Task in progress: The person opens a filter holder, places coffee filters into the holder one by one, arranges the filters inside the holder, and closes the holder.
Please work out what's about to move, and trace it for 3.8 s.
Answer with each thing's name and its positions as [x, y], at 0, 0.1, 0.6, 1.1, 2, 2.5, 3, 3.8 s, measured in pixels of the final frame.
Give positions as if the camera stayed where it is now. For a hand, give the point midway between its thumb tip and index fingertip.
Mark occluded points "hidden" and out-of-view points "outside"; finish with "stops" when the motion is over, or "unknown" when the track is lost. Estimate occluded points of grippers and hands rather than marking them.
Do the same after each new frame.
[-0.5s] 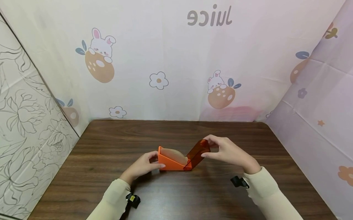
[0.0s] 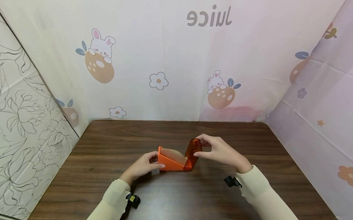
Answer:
translucent amber filter holder lid: [192, 153] [191, 153] [183, 153] [177, 152] [172, 154] stops
right hand: [200, 150] [198, 150] [186, 150] [178, 151] [169, 154] [169, 155] [171, 154] [185, 156]

